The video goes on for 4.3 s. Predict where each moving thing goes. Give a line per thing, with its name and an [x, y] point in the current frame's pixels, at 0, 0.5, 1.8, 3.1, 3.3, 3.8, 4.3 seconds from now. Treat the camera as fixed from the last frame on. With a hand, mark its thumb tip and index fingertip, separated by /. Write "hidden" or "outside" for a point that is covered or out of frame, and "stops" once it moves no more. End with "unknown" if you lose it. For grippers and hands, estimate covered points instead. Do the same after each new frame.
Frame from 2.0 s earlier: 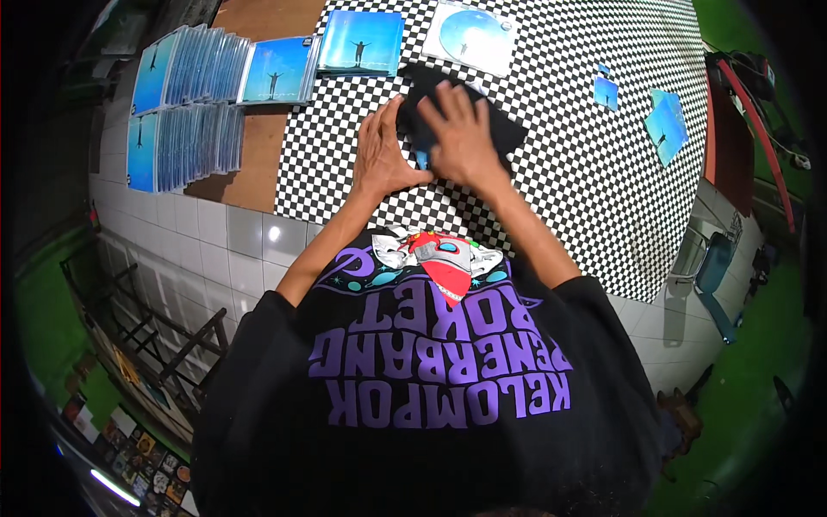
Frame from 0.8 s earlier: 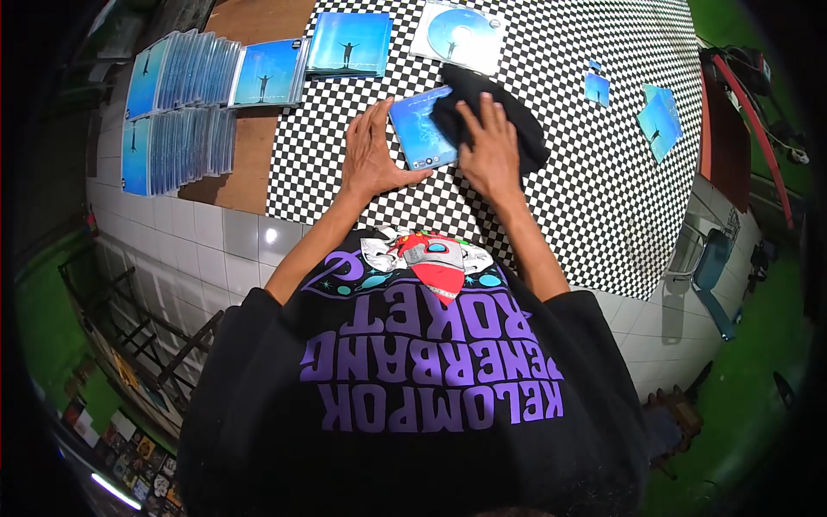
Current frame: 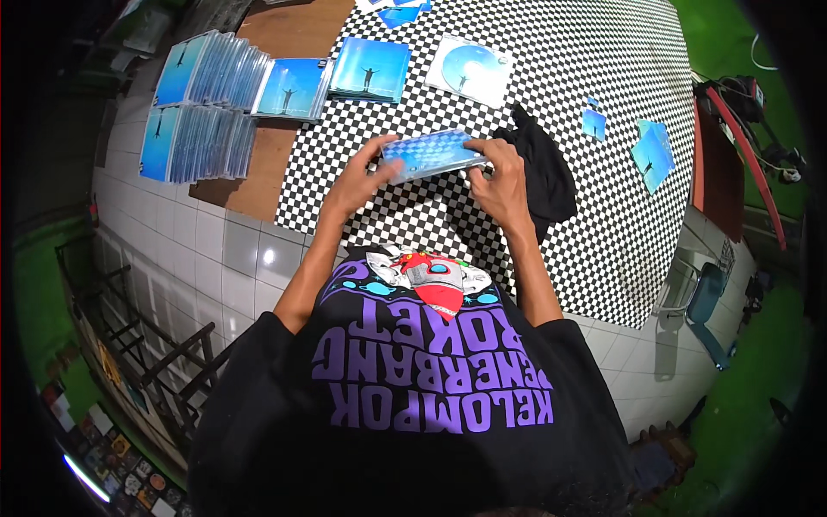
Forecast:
CD jewel case with blue cover: [432, 154] [423, 149] [306, 93] [290, 86] stops
clear CD jewel case with blue disc: [469, 70] [469, 70] [469, 70] [469, 70] [469, 70] [469, 70] [451, 129]
left hand: [402, 164]/[396, 141] [387, 169]/[391, 164] [329, 171]/[320, 143] [349, 175]/[343, 141] [365, 181]/[361, 151] [400, 182]/[398, 153] [453, 182]/[429, 111]
right hand: [470, 170]/[470, 147] [447, 143]/[461, 128] [329, 65]/[325, 50] [397, 117]/[397, 85] [393, 116]/[393, 84] [479, 113]/[489, 95] [481, 125]/[493, 101]

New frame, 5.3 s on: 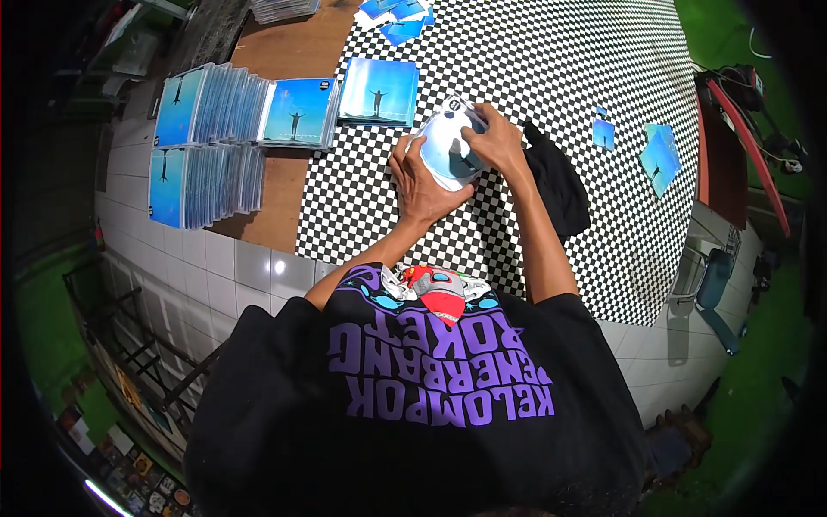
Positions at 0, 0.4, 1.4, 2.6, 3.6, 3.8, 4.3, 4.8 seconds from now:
clear CD jewel case with blue disc: [451, 145] [495, 93] [471, 102] stops
blue CD cover booklet: [379, 90] [379, 90] [376, 90] [452, 218] [452, 207] [454, 204] [460, 178] [460, 164]
left hand: [463, 185]/[421, 136] [447, 178]/[414, 135] [425, 201]/[420, 179] [419, 191]/[423, 173] [427, 164]/[434, 142] stops
right hand: [467, 130]/[474, 111] [479, 139]/[470, 115] [403, 125]/[387, 106] [472, 236]/[484, 198] [448, 216]/[457, 182] [449, 210]/[459, 177] [454, 180]/[467, 150] [455, 166]/[466, 135]

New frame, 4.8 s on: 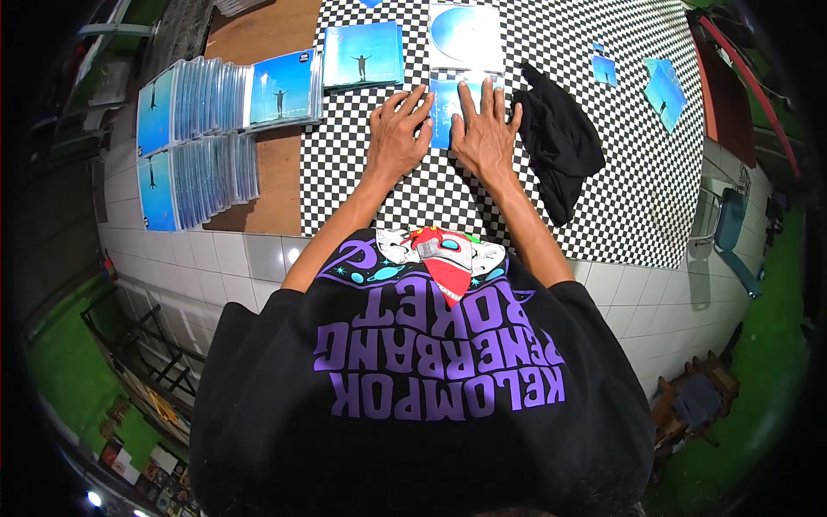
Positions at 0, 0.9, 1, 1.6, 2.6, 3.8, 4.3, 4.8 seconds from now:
clear CD jewel case with blue disc: [465, 40] [465, 40] [465, 40] [465, 40] [465, 40] [465, 40] [454, 74] [459, 71]
blue CD cover booklet: [463, 114] [464, 110] [465, 117] [446, 128] [455, 127] [455, 127] [447, 142] [457, 83]
small blue card: hidden hidden hidden hidden [405, 6] [454, 58] [454, 58] hidden
left hand: [429, 125]/[431, 99] [432, 140]/[428, 110] [436, 155]/[431, 126] [444, 150]/[431, 114] [456, 128]/[438, 90] [427, 141]/[415, 111] [411, 150]/[407, 133] [410, 83]/[404, 67]
right hand: [457, 118]/[464, 85] [484, 151]/[500, 117] [484, 160]/[498, 124] [470, 104]/[464, 82] [411, 19]/outside [499, 134]/[508, 107] [488, 184]/[491, 146] [495, 119]/[510, 80]

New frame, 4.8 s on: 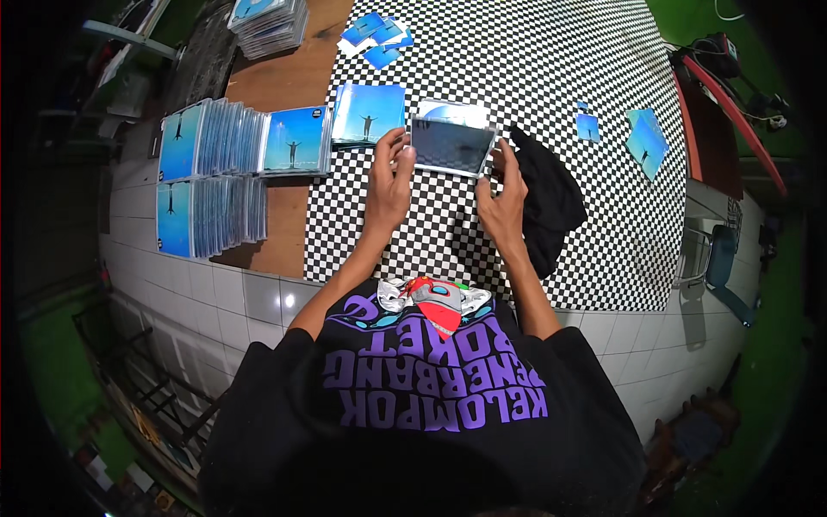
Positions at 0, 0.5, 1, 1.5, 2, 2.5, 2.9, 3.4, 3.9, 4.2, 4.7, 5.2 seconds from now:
black cloth: [549, 196] [549, 196] [549, 196] [526, 169] [456, 124] [479, 127] [454, 141] [477, 132] [464, 127] [479, 116] [504, 100] [514, 111]
clear CD jewel case with blue disc: [452, 137] [451, 136] [446, 149] [440, 157] [431, 161] [439, 155] [429, 185] [439, 161] [428, 173] [444, 157] [450, 154] [449, 166]
blue CD cover booklet: [451, 146] [451, 139] [445, 152] [440, 157] [433, 163] [441, 157] [441, 159] [441, 163] [429, 174] [445, 158] [451, 156] [450, 164]
left hand: [409, 146]/[405, 130] [445, 150]/[426, 128] [447, 189]/[425, 146] [455, 207]/[408, 155] [458, 202]/[403, 152] [461, 202]/[412, 151] [455, 204]/[410, 153] [456, 203]/[413, 151] [457, 205]/[412, 152] [457, 206]/[412, 151] [463, 207]/[411, 153] [454, 213]/[414, 158]
right hand: [484, 179]/[500, 143] [472, 172]/[480, 135] [467, 194]/[468, 157] [520, 194]/[527, 166] [451, 147]/[446, 129] [473, 139]/[469, 109] [460, 176]/[440, 152] [476, 160]/[464, 135] [448, 186]/[432, 166] [472, 143]/[467, 120] [508, 123]/[511, 97] [470, 149]/[471, 120]

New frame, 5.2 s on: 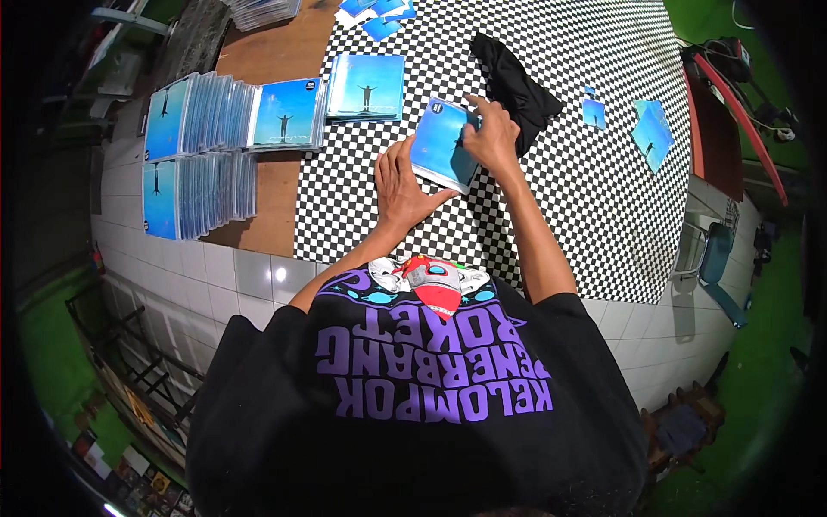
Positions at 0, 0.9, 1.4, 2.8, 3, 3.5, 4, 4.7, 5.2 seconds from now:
black cloth: [517, 90] [508, 85] [440, 94] [476, 106] [470, 92] [451, 86] [470, 92] [531, 91] [535, 98]
clear CD jewel case with blue disc: [447, 145] [443, 130] [423, 143] [446, 128] [429, 141] [431, 146] [438, 132] [465, 138] [461, 147]
left hand: [450, 193]/[409, 135] [443, 179]/[402, 126] [437, 171]/[411, 118] [440, 166]/[414, 118] [443, 166]/[415, 115] [440, 164]/[423, 121] [440, 166]/[444, 141] [433, 182]/[431, 153] [435, 144]/[418, 120]
right hand: [469, 127]/[471, 98] [503, 118]/[515, 90] [450, 128]/[446, 98] [492, 139]/[481, 111] [450, 143]/[444, 115] [452, 130]/[441, 106] [480, 131]/[469, 100] [533, 144]/[545, 114] [487, 147]/[512, 127]

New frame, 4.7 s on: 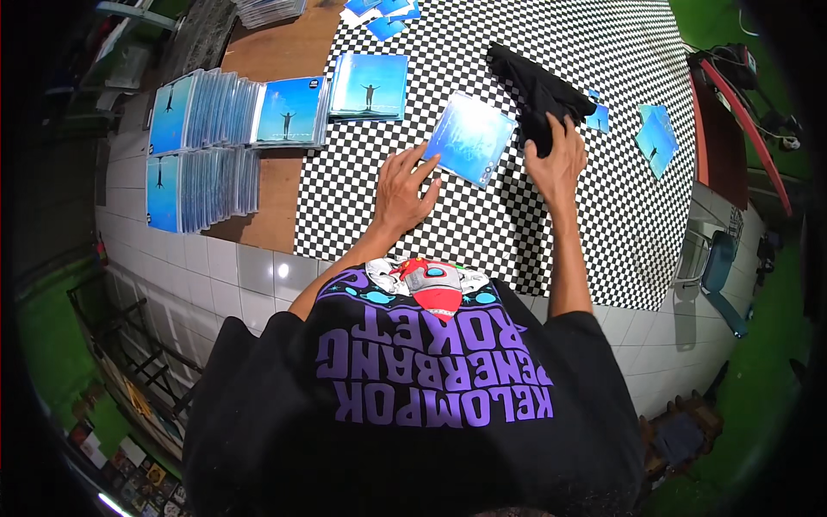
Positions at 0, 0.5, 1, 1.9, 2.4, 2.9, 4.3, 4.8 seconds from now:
clear CD jewel case with blue disc: [469, 138] [465, 153] [388, 178] [321, 107] [269, 116] [278, 115] [280, 103] [280, 103]
blue CD cover booklet: hidden hidden hidden [323, 105] [269, 116] [278, 115] [280, 103] [280, 103]
left hand: [436, 181]/[436, 153] [440, 143]/[423, 119] [365, 148]/[393, 139] [320, 169]/[299, 128] [321, 155]/[301, 114] [322, 150]/[311, 121] [354, 139]/[345, 105] [308, 10]/outside
right hand: [538, 147]/[551, 117] [492, 148]/[518, 129] [399, 196]/[386, 175] [398, 90]/[414, 67] [340, 95]/[346, 64] [311, 85]/[317, 70] [382, 114]/[380, 75] [321, 3]/outside

